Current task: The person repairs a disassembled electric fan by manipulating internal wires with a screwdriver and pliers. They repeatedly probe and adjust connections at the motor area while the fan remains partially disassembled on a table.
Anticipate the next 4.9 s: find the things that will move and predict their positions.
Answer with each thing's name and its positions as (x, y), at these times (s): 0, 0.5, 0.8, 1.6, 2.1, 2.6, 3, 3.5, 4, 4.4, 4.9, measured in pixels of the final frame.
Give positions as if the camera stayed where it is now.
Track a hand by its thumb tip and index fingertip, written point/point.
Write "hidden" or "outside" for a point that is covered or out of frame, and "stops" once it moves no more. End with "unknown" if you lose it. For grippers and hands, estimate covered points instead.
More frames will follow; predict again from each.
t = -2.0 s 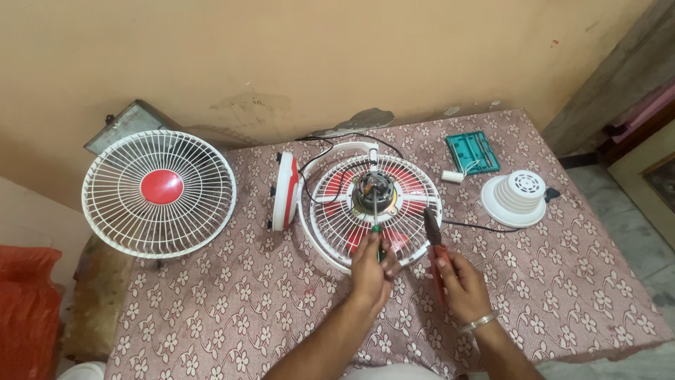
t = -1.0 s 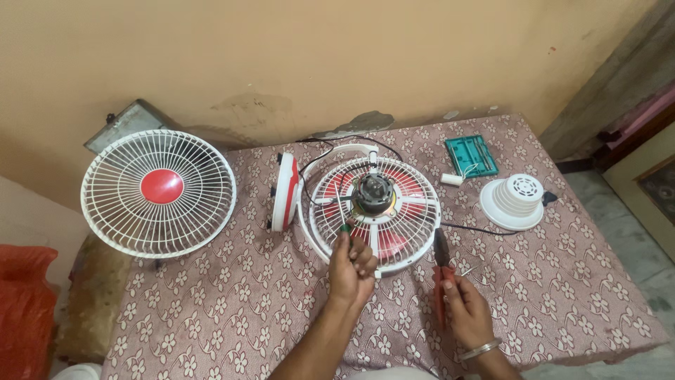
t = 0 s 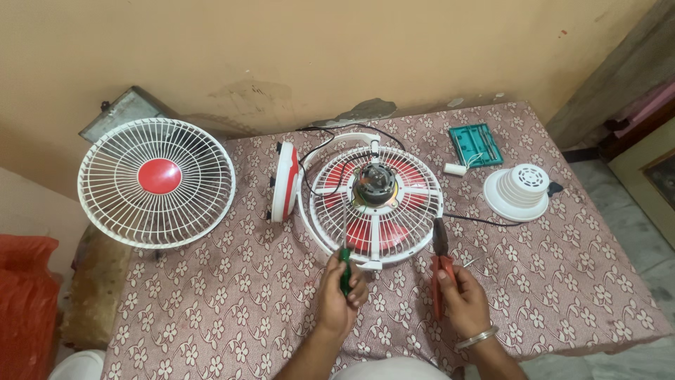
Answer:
green-handled screwdriver: (345, 253) (365, 224) (354, 217) (343, 235) (371, 236) (360, 214) (367, 214) stops
red-handled pliers: (442, 266) (442, 267) (440, 267) (438, 268) (442, 267) (438, 262) (430, 216) (436, 188) (425, 211) (434, 236) (438, 249)
left hand: (339, 263)/(355, 247) (360, 235)/(372, 227) (350, 227)/(363, 216) (339, 241)/(352, 227) (363, 254)/(368, 235) (353, 229)/(354, 212) (366, 231)/(365, 216) stops
right hand: (442, 275)/(436, 273) (443, 275)/(435, 272) (441, 275)/(433, 274) (438, 276)/(431, 276) (441, 276)/(434, 270) (435, 271)/(433, 269) (426, 225)/(428, 213) (450, 200)/(438, 184) (436, 227)/(432, 209) (433, 246)/(427, 242) (425, 250)/(418, 246)

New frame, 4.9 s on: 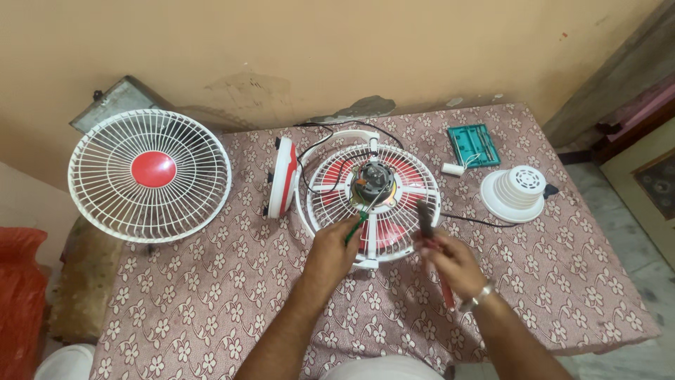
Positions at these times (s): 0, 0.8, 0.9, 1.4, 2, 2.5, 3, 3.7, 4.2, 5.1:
red-handled pliers: (433, 248) (427, 204) (427, 204) (424, 208) (426, 205) (426, 204) (432, 190) (421, 214) (428, 199) (426, 205)
left hand: (360, 231)/(359, 215) (361, 230)/(359, 215) (361, 230)/(359, 215) (363, 232)/(361, 216) (359, 235)/(360, 221) (356, 231)/(355, 224) stops
right hand: (421, 249)/(413, 245) (424, 215)/(428, 210) (426, 214)/(429, 208) (413, 218)/(425, 208) (418, 215)/(431, 209) (416, 216)/(432, 208) (428, 206)/(431, 194) (419, 229)/(422, 212) (422, 212)/(427, 199) (418, 217)/(425, 202)

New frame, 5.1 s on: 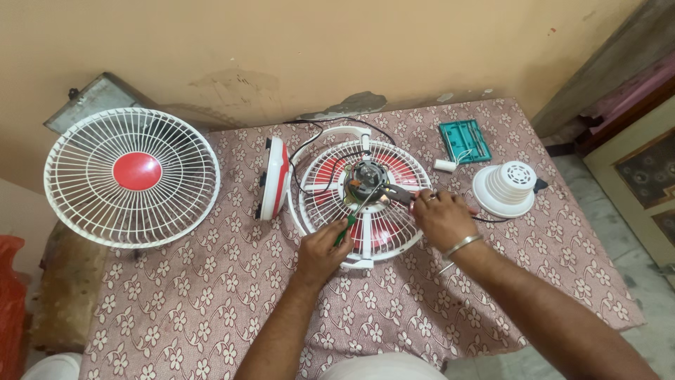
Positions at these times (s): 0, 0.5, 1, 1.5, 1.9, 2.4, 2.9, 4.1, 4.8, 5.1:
red-handled pliers: (421, 203) (421, 176) (415, 212) (425, 196) (424, 191) (429, 237) (403, 290) (401, 297) stops
right hand: (413, 215)/(419, 201) (417, 188)/(411, 177) (403, 224)/(417, 214) (419, 210)/(421, 198) (417, 202)/(423, 193) (421, 240)/(420, 245) (396, 296)/(398, 294) (383, 192)/(386, 193) (380, 199)/(383, 188) (395, 299)/(401, 285)

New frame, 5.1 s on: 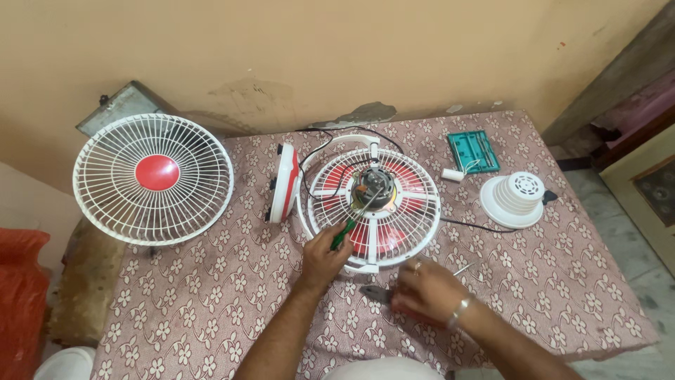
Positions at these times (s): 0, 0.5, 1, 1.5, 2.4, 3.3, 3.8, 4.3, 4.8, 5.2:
red-handled pliers: (403, 302) (411, 303) (450, 243) (436, 206) (429, 206) (427, 185) (419, 224) (428, 186) (424, 182) (427, 196)
right hand: (398, 305)/(404, 292) (417, 312)/(420, 314) (445, 251)/(437, 241) (430, 223)/(428, 209) (427, 217)/(436, 211) (428, 203)/(423, 188) (419, 239)/(420, 230) (432, 196)/(422, 186) (431, 188)/(428, 178) (428, 209)/(431, 194)

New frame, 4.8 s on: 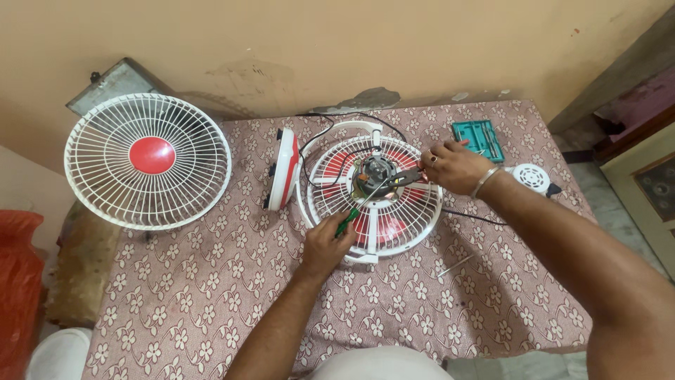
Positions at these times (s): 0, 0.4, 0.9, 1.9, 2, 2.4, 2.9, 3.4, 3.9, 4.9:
red-handled pliers: (428, 168) (431, 183) (426, 204) (428, 162) (430, 165) (432, 196) (423, 213) (439, 261) (443, 222) (421, 153)
right hand: (435, 174)/(432, 165) (432, 196)/(435, 181) (430, 233)/(425, 207) (431, 170)/(428, 160) (440, 172)/(434, 164) (434, 211)/(431, 198) (415, 220)/(417, 222) (431, 272)/(422, 256) (444, 238)/(438, 216) (442, 166)/(414, 147)

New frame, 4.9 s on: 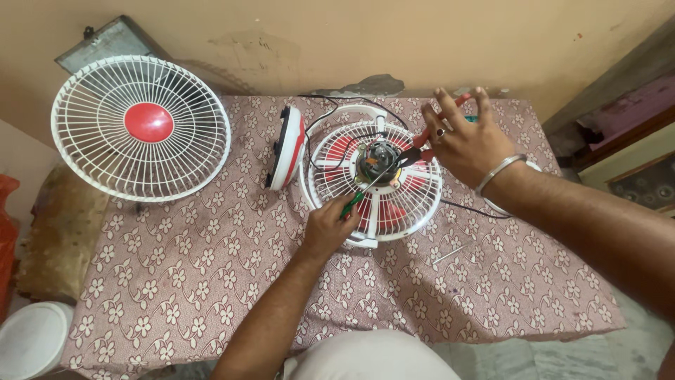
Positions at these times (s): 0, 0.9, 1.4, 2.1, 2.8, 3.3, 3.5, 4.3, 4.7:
red-handled pliers: (430, 137) (419, 148) (420, 148) (415, 144) (413, 142) (418, 140) (423, 144) (438, 163) (436, 202)
right hand: (451, 152)/(425, 131) (430, 147)/(412, 135) (438, 149)/(416, 136) (429, 147)/(426, 134) (413, 161)/(428, 135) (435, 154)/(432, 139) (427, 154)/(421, 125) (439, 172)/(449, 151) (432, 209)/(434, 218)

